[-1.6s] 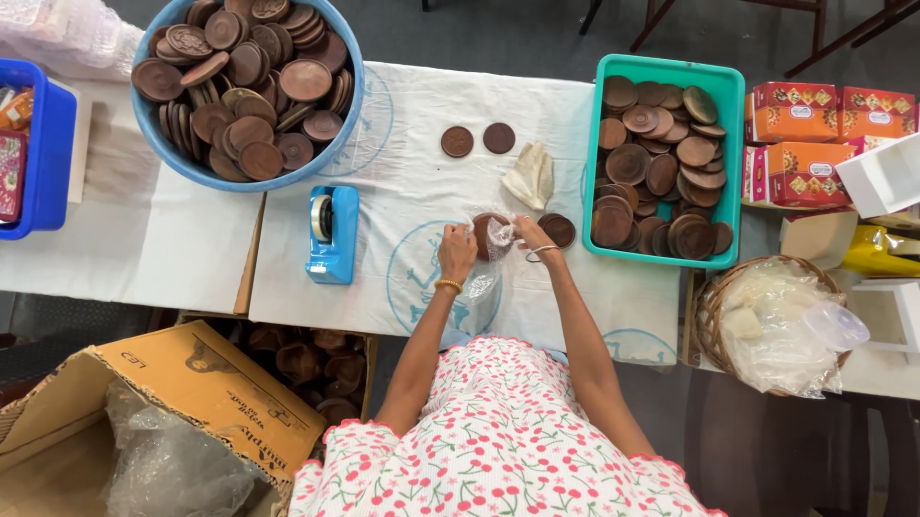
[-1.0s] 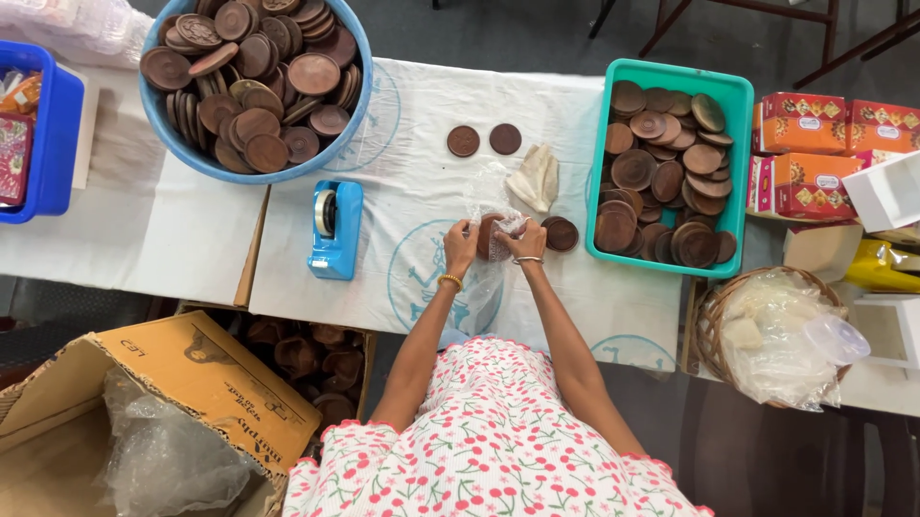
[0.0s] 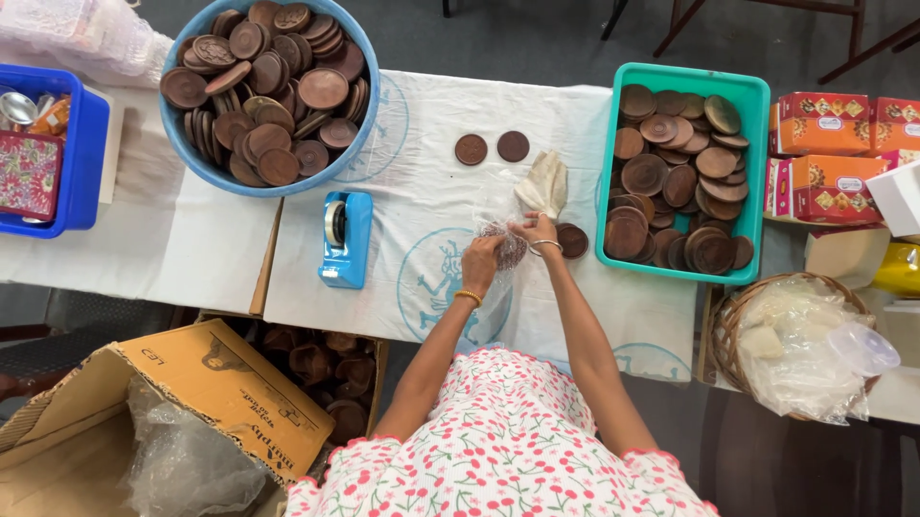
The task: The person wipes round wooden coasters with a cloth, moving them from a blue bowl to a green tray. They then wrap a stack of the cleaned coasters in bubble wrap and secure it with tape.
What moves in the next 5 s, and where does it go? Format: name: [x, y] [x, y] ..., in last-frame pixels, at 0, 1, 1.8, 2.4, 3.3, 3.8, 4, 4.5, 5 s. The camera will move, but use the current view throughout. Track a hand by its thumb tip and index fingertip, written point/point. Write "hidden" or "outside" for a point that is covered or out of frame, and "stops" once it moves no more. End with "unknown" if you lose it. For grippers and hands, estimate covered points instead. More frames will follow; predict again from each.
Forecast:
clear bubble wrap sheet: [499, 258] [501, 257] [499, 266] [489, 265] [509, 249] [512, 248] [513, 246] [512, 242] [515, 251]
stack of round wooden coasters: [506, 248] [505, 252] [506, 254] [504, 250] [510, 245] [514, 244] [513, 243] [513, 239] [521, 232]
left hand: [497, 247]/[504, 236] [494, 258]/[508, 244] [502, 255]/[499, 238] [485, 221]/[481, 218] [506, 234]/[499, 211] [503, 227]/[507, 222] [505, 231]/[510, 225] [517, 256]/[515, 230] [511, 261]/[518, 232]
right hand: [506, 226]/[524, 215] [501, 226]/[503, 212] [515, 252]/[507, 240] [519, 250]/[508, 238] [515, 251]/[511, 235] [509, 256]/[507, 233] [505, 256]/[508, 237] [515, 263]/[517, 243] [532, 282]/[520, 266]

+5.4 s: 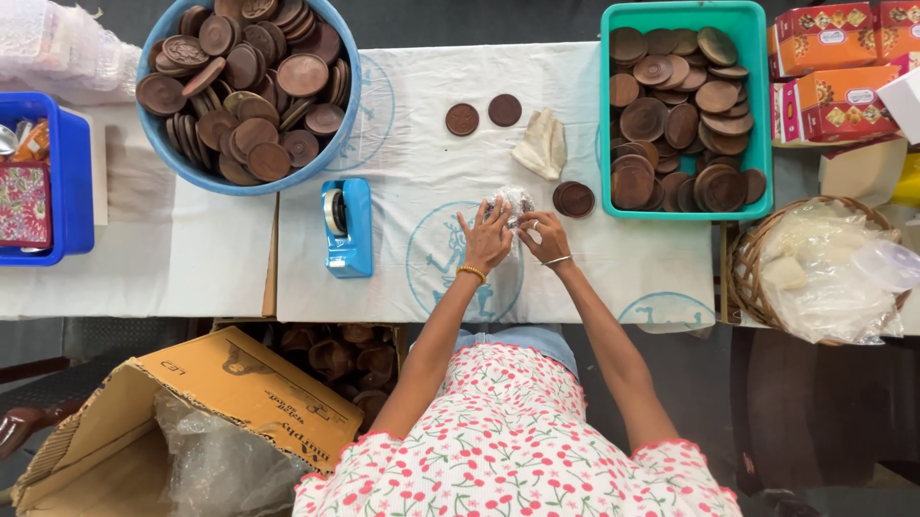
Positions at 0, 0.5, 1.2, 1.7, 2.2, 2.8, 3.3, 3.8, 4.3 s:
blue tape dispenser: [346, 227] [346, 227] [346, 227] [346, 227] [348, 201] [337, 198] [347, 193] [358, 212] [358, 212]
clear bubble wrap sheet: [509, 217] [514, 212] [515, 205] [517, 201] [521, 199] [522, 193] [510, 182] stops
left hand: [505, 230]/[510, 205] [512, 228]/[517, 205] [525, 228]/[519, 199] [536, 238]/[518, 184] [539, 236]/[520, 181] [539, 229]/[519, 174] [529, 222]/[508, 165] stops
right hand: [517, 232]/[520, 228] [517, 240]/[514, 227] [440, 184]/[435, 180] [337, 226]/[391, 201] [363, 237]/[380, 185] [368, 217]/[359, 171] [356, 184]/[370, 191] [363, 192]/[370, 189] [385, 199]/[399, 206]

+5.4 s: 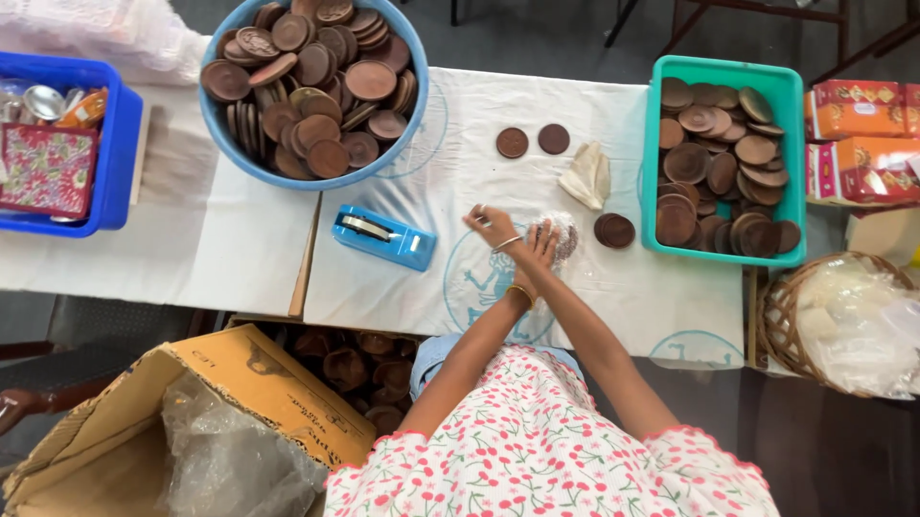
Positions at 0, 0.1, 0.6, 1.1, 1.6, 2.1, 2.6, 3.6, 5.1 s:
clear bubble wrap sheet: [555, 243] [553, 242] [555, 251] [557, 251] [578, 254] [587, 251] [588, 253] [613, 269] [613, 269]
strip of clear tape: [469, 217] [502, 209] [568, 221] [591, 230] [604, 276] [622, 304] [606, 247] [591, 230] [611, 258]
left hand: [564, 275]/[556, 225] [565, 278]/[555, 228] [567, 289]/[561, 229] [569, 290]/[565, 231] [576, 290]/[570, 231] [573, 287]/[569, 230] [572, 257]/[565, 236] [584, 237]/[590, 227] [604, 262]/[607, 257]
right hand: [464, 218]/[469, 217] [501, 203]/[501, 207] [566, 225]/[564, 218] [594, 219]/[590, 224] [603, 271]/[609, 272] [620, 298]/[625, 300] [603, 253]/[608, 240] [600, 237]/[592, 223] [618, 259]/[625, 261]

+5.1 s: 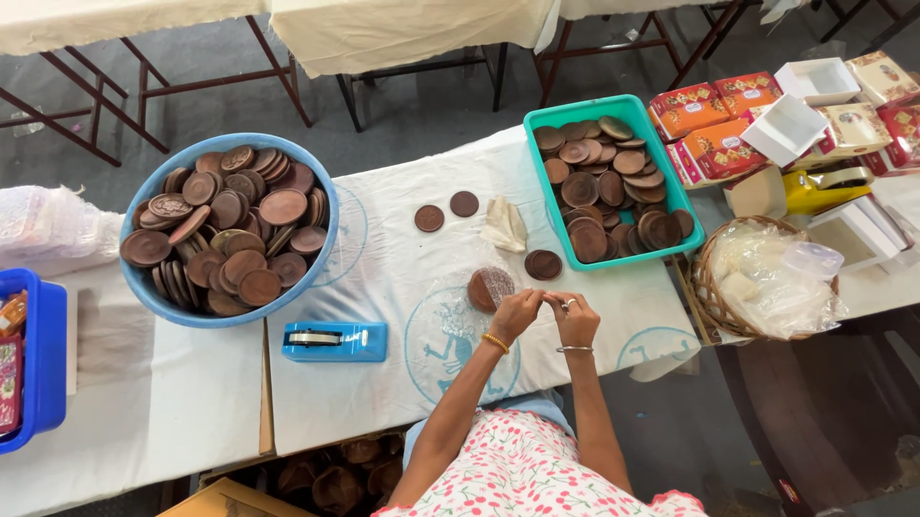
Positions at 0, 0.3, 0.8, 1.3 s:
strip of clear tape: [543, 294] [566, 309] hidden hidden
left hand: [541, 300]/[542, 295] [540, 310]/[542, 309] [509, 294]/[520, 289] [427, 273]/[420, 259]
right hand: [547, 294]/[553, 293] [565, 307]/[579, 285] [648, 357]/[653, 359] [585, 287]/[586, 287]

